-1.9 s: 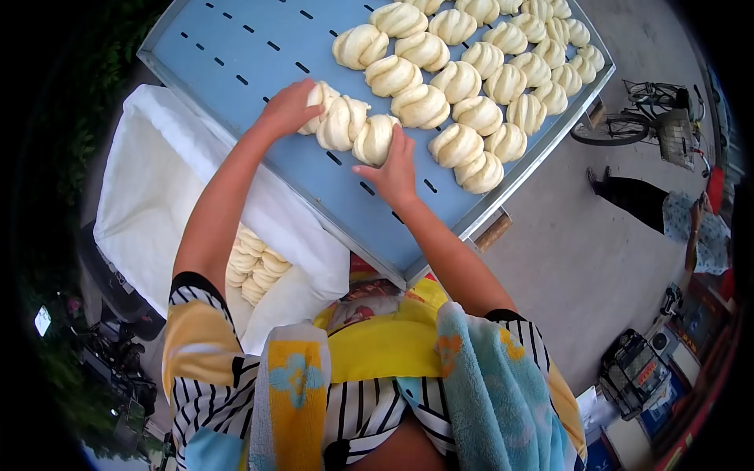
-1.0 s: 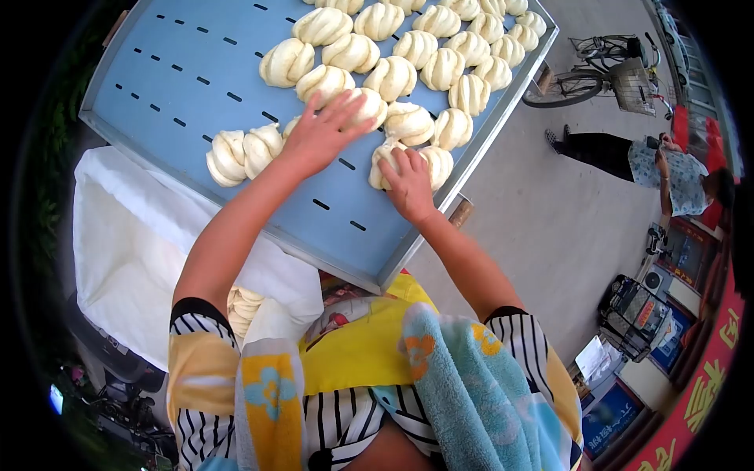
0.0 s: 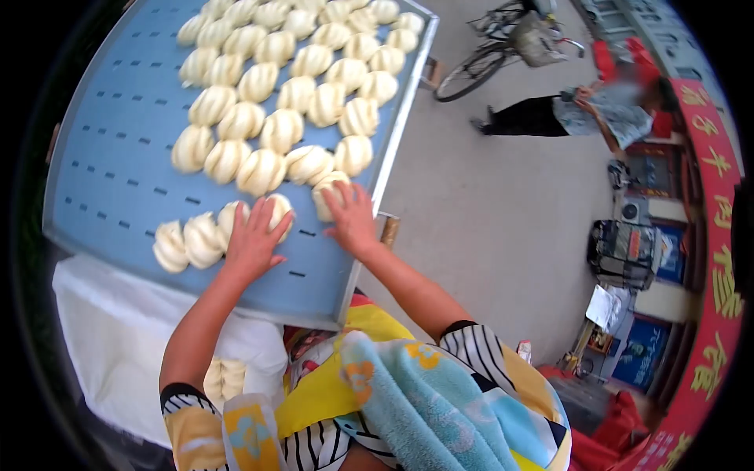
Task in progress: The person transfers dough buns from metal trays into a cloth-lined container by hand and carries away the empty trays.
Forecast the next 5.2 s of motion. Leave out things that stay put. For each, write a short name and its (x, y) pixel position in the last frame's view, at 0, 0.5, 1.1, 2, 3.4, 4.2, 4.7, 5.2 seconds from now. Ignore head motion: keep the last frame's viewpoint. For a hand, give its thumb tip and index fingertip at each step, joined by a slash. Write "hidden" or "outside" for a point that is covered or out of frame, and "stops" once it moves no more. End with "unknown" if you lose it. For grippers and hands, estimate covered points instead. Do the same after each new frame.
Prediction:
row of twisted dough buns: (214, 235) (221, 236) (217, 237) (220, 246) (174, 351) hidden hidden hidden
row of twisted dough buns: (227, 160) (227, 160) (227, 160) (227, 160) (227, 160) (227, 162) (232, 169) (232, 197)
left hand: (279, 258)/(290, 213) (268, 249)/(277, 206) (252, 257)/(259, 214) (195, 255)/(209, 221) (197, 371)/(169, 352) (199, 164)/(187, 127) (226, 171)/(216, 145) (226, 218)/(224, 179)
right hand: (328, 235)/(318, 196) (304, 238)/(294, 212) (291, 246)/(278, 208) (255, 236)/(231, 220) (185, 341)/(162, 321) (317, 207)/(320, 154) (267, 212)/(264, 162) (250, 205)/(241, 186)

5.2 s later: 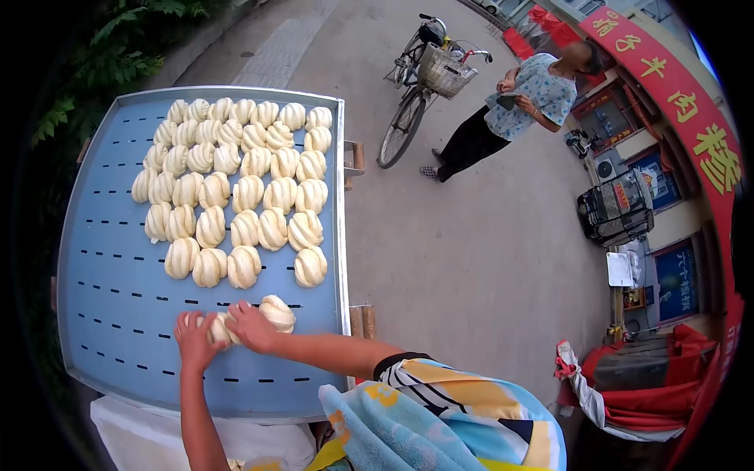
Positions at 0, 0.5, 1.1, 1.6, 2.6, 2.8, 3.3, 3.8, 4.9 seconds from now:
row of twisted dough buns: (224, 327) (219, 331) (219, 336) (229, 332) (230, 328) (217, 360) outside (198, 454) hidden
left hand: (224, 347)/(211, 316) (213, 355)/(190, 322) (247, 340)/(237, 314) (274, 325)/(272, 296) (223, 350)/(212, 328) (214, 393)/(196, 369) outside outside/(192, 469) (191, 282)/(185, 253)
right hand: (240, 333)/(226, 319) (239, 328)/(217, 318) (272, 319)/(267, 280) (312, 287)/(294, 263) (252, 326)/(224, 317) (239, 362)/(210, 350) outside (208, 451)/(186, 446) (235, 285)/(228, 253)

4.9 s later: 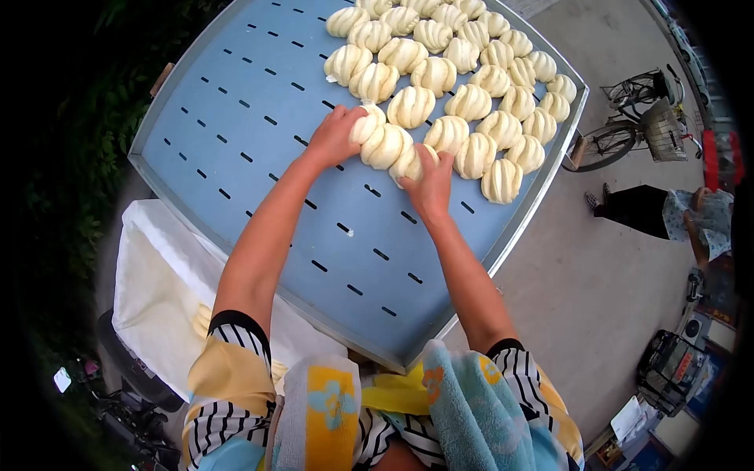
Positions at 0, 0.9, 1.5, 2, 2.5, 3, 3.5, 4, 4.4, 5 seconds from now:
row of twisted dough buns: (385, 145) (325, 182) (344, 182) (358, 181) (362, 180) (339, 179) (132, 359) (183, 295) (185, 294) (182, 317)
left hand: (353, 146)/(366, 114) (368, 208)/(371, 159) (412, 202)/(418, 152) (419, 204)/(423, 153) (319, 214)/(324, 150) (315, 193)/(326, 161) (148, 353)/(124, 331) (195, 304)/(178, 290) (192, 301)/(185, 293) (180, 289)/(165, 282)
right hand: (401, 181)/(419, 147) (434, 151)/(431, 129) (461, 172)/(474, 129) (438, 206)/(428, 170) (419, 208)/(412, 150) (370, 187)/(348, 161) (161, 332)/(137, 324) (204, 269)/(187, 275) (203, 288)/(197, 271) (168, 324)/(146, 309)

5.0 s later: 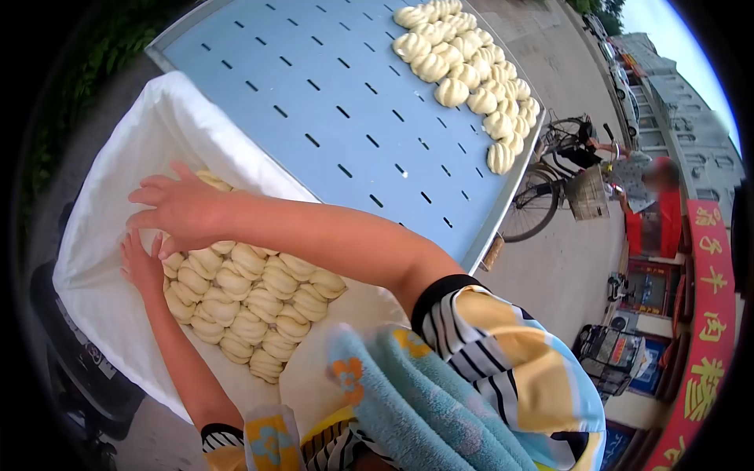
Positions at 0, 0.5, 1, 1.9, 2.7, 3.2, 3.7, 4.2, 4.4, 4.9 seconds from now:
row of twisted dough buns: (430, 66) (430, 66) (432, 66) (415, 130) (428, 130) (426, 134) (427, 132) (430, 134) (430, 134) (423, 137)
left hand: (156, 238)/(134, 226) (395, 82)/(401, 47) (414, 68)/(430, 46) (442, 163)/(456, 139) (450, 151)/(458, 118) (455, 154)/(463, 127) (462, 159)/(470, 126) (469, 154)/(488, 132) (435, 149)/(451, 104) (407, 155)/(421, 119)
right hand: (168, 258)/(134, 225) (469, 141)/(490, 119) (440, 96)/(453, 76) (447, 110)/(432, 96) (457, 143)/(462, 131) (471, 137)/(473, 120) (443, 108)/(444, 108) (538, 258)/(534, 254) (509, 182)/(508, 144) (446, 149)/(430, 121)

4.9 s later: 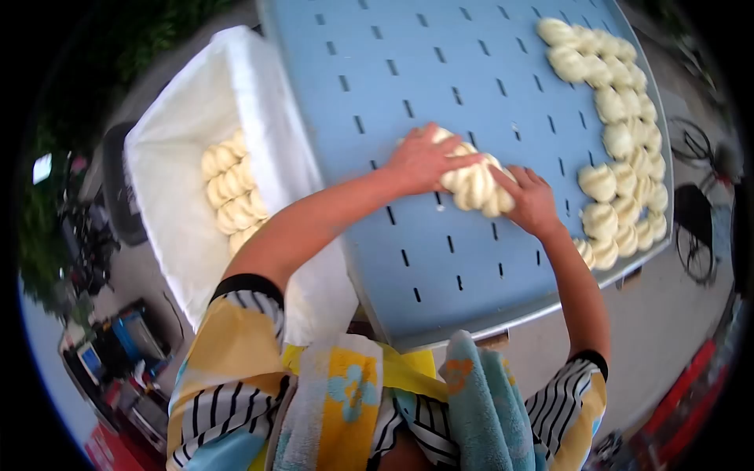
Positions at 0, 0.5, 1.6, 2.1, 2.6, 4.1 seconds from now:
row of twisted dough buns: (474, 180) (292, 227) (225, 126) (218, 126) (227, 132) (227, 132)
row of twisted dough buns: (600, 220) (600, 220) (600, 220) (600, 220) (600, 220) (602, 202)
left hand: (443, 189)/(480, 159) (240, 232)/(250, 180) (210, 144)/(210, 127) (209, 139)/(203, 129) (195, 132)/(191, 123) (583, 178)/(622, 166)
right hand: (502, 209)/(493, 168) (356, 265)/(310, 199) (245, 114)/(235, 111) (237, 118)/(239, 96) (171, 174)/(164, 139) (585, 242)/(620, 222)

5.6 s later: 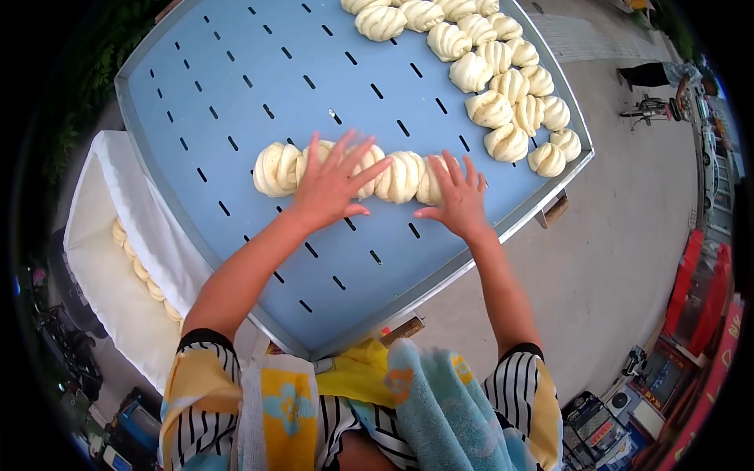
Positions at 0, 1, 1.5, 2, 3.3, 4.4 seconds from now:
row of twisted dough buns: (359, 172) (123, 360) (189, 327) (174, 354) hidden hidden
pair of twisted dough buns: (497, 126) (497, 126) (497, 126) (497, 126) (504, 127) (406, 175)
left hand: (363, 212)/(390, 160) (138, 356)/(121, 325) (185, 341)/(178, 314) (139, 307)/(129, 286) (499, 135)/(507, 101) (440, 194)/(429, 147)
right hand: (423, 215)/(434, 160) (148, 350)/(127, 319) (217, 317)/(202, 309) (222, 292)/(213, 219) (499, 177)/(525, 143) (535, 169)/(533, 154)

